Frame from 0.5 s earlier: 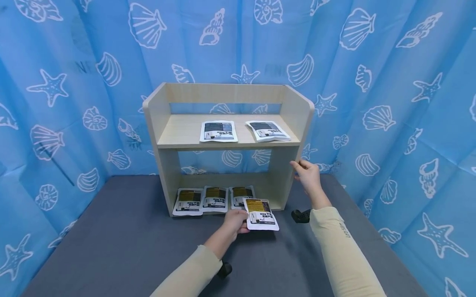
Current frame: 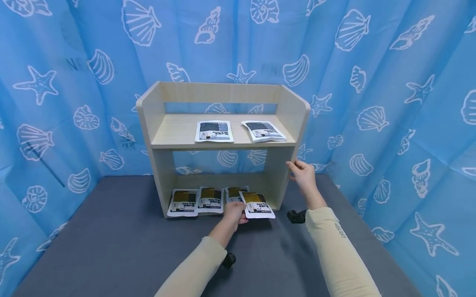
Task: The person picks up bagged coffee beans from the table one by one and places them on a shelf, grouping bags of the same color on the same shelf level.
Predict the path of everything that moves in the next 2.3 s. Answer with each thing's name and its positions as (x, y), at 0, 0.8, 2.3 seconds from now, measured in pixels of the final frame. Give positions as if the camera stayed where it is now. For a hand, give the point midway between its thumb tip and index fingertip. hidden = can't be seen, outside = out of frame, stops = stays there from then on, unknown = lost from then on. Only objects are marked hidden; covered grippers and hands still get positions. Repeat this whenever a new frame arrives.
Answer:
white and yellow-brown coffee bag: (257, 205) (258, 204) (261, 195)

